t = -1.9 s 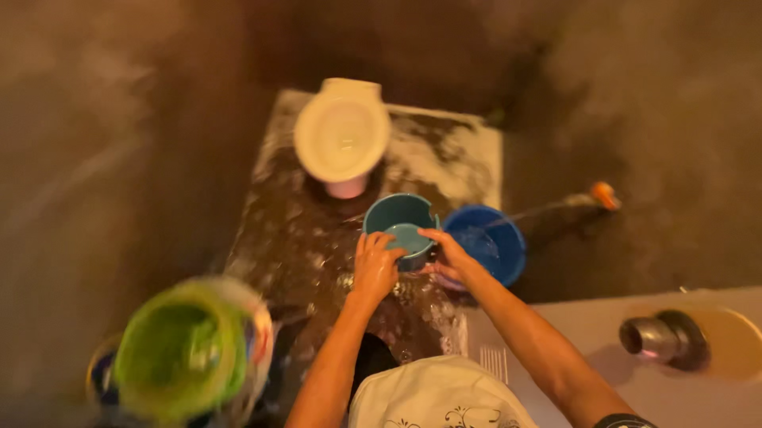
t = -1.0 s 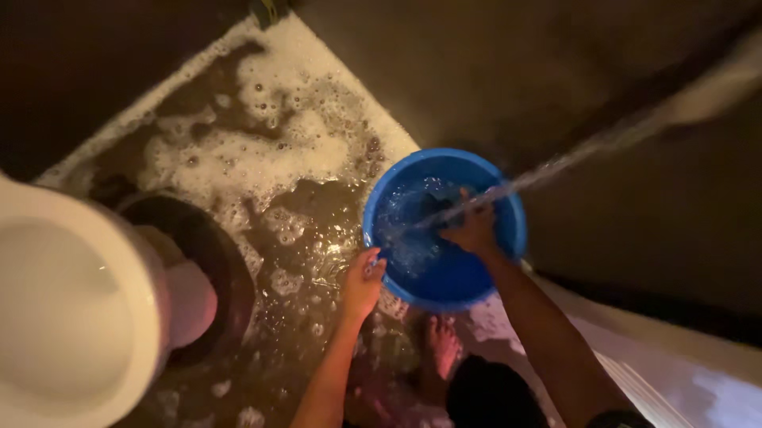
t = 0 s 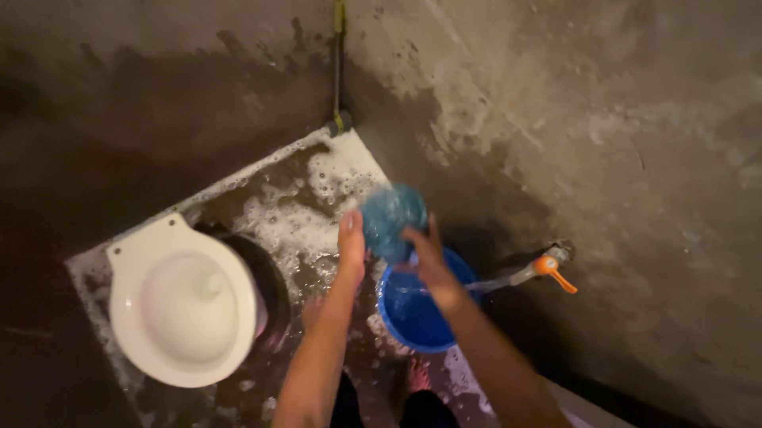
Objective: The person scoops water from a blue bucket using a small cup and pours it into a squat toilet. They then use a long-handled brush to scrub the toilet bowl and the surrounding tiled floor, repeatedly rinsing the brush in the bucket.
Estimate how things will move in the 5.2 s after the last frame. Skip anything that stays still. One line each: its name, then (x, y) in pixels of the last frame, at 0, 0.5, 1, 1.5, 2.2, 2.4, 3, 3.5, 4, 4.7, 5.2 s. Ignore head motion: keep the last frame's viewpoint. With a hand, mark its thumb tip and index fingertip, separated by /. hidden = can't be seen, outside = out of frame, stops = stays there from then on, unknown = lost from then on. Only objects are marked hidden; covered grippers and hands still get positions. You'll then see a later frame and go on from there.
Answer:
teal plastic water dipper: (394, 222) (377, 46) outside (361, 59) (425, 301) (440, 291) (414, 310) (309, 194) (38, 46) (367, 238) (439, 312)
left hand: (357, 216)/(357, 216) (349, 9)/(361, 10) (278, 2)/(298, 6) (304, 56)/(316, 55) (357, 284)/(361, 272) (365, 296)/(367, 292) (367, 292)/(369, 289) (275, 190)/(280, 189) (73, 74)/(105, 59) (257, 198)/(264, 193) (379, 299)/(381, 295)
right hand: (414, 236)/(422, 212) (384, 52)/(417, 57) (290, 9)/outside (352, 109)/(391, 46) (424, 307)/(457, 289) (425, 307)/(446, 281) (429, 315)/(424, 307) (323, 220)/(334, 167) (104, 108)/(24, 31) (372, 249)/(403, 224) (436, 315)/(464, 297)

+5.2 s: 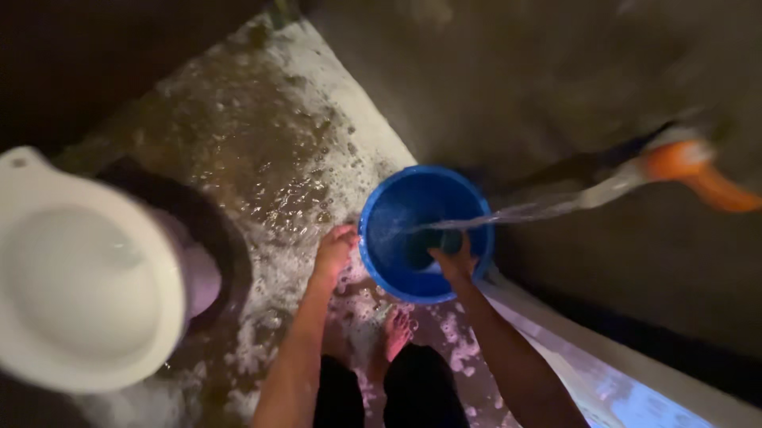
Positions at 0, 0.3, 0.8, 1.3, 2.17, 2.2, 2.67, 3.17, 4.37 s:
teal plastic water dipper: (433, 246) (437, 224) (467, 207) (308, 224) hidden hidden hidden hidden (439, 247)
left hand: (354, 237)/(356, 231) (346, 231)/(348, 229) (388, 236)/(393, 228) (263, 207)/(264, 200) unknown
right hand: (430, 250)/(464, 224) (416, 245)/(435, 211) (485, 219)/(485, 199) (346, 256)/(329, 209) unknown

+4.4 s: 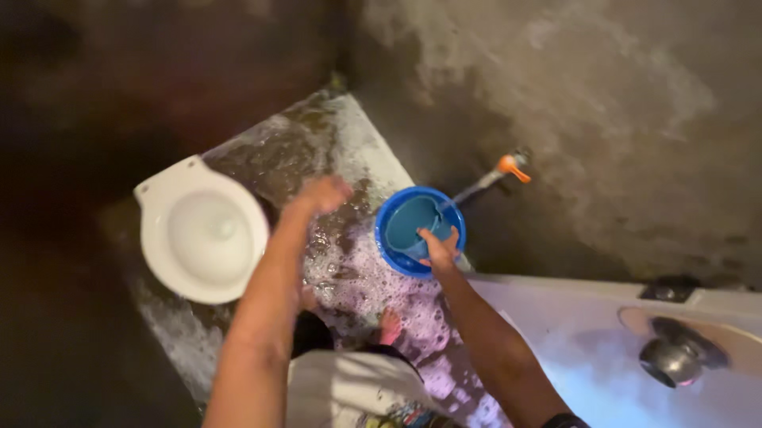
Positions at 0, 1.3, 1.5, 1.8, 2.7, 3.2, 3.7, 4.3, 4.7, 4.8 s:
teal plastic water dipper: (418, 228) (409, 240) (403, 207) (392, 55) (422, 80) (362, 40) (471, 35) (425, 65) (436, 218) (432, 237)
left hand: (344, 193)/(347, 191) (376, 221)/(378, 223) (374, 189)/(371, 192) (350, 54)/(356, 64) (387, 24)/(393, 41) outside/(365, 37) outside (424, 12)/(435, 27) (370, 207)/(372, 217) (372, 235)/(374, 245)
right hand: (417, 230)/(454, 225) (418, 253)/(421, 245) (414, 219)/(418, 208) (391, 76)/(437, 46) (445, 74)/(440, 89) (378, 56)/(397, 26) (535, 8)/(532, 12) (472, 58)/(485, 55) (433, 232)/(438, 223) (436, 248)/(438, 244)

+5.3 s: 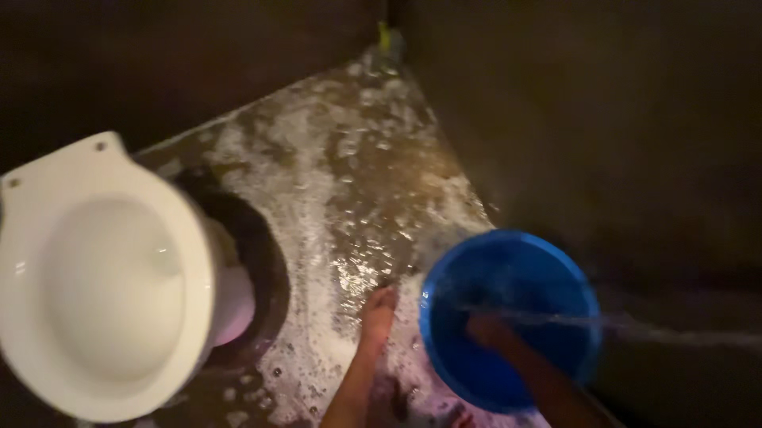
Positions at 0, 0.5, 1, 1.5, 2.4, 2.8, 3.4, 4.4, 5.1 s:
teal plastic water dipper: (482, 311) (463, 285) outside hidden outside outside (499, 307) (364, 300) (465, 332)
left hand: (393, 289)/(394, 287) (418, 268)/(405, 264) (145, 378)/(166, 360) outside outside (207, 393)/(223, 384) (373, 304)/(373, 298) (325, 258)/(326, 248) (370, 293)/(372, 286)
right hand: (474, 323)/(471, 318) (514, 327)/(489, 320) outside unknown

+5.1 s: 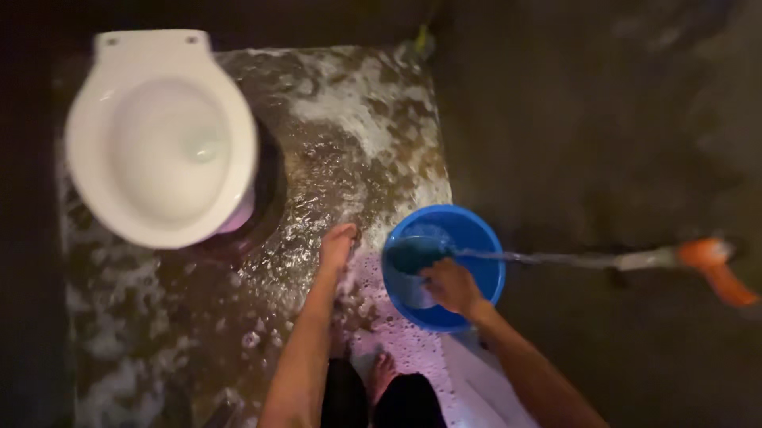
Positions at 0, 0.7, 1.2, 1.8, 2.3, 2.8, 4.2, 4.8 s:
teal plastic water dipper: (417, 269) (428, 266) (431, 274) (312, 251) (306, 164) (237, 204) (411, 268) (411, 268)
left hand: (351, 232)/(355, 228) (369, 228)/(367, 223) (368, 259)/(364, 256) (165, 233)/(187, 229) (197, 115)/(217, 114) (61, 177)/(87, 167) (201, 246)/(208, 241) outside
right hand: (425, 289)/(423, 279) (417, 284)/(419, 285) (438, 306)/(434, 302) (122, 389)/(134, 349) outside/(18, 164) outside (310, 316)/(298, 298) (291, 350)/(269, 323)

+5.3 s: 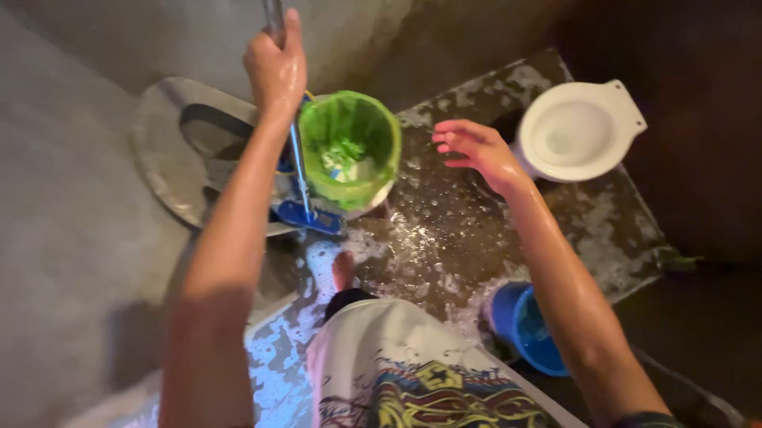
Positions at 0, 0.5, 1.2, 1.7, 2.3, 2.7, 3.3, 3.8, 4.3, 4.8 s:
long-handled blue scrub brush: (289, 113) (367, 140) (525, 108) (476, 185) (520, 181) (480, 209) (503, 148) (447, 241) (415, 304) (419, 328)
left hand: (292, 15)/(290, 52) (390, 129)/(387, 143) (507, 142)/(519, 133) (458, 212)/(467, 207) (511, 172)/(522, 163) (480, 208)/(478, 205) (488, 138)/(487, 135) (448, 205)/(448, 204) (401, 260)/(401, 258) (390, 256)/(387, 252)
right hand: (450, 137)/(439, 129) (459, 94)/(431, 102) (511, 144)/(520, 136) (463, 213)/(462, 212) (513, 197)/(509, 197) (465, 239)/(461, 239) (473, 177)/(475, 178) (430, 275)/(440, 266) (402, 353)/(408, 353) (433, 342)/(431, 343)

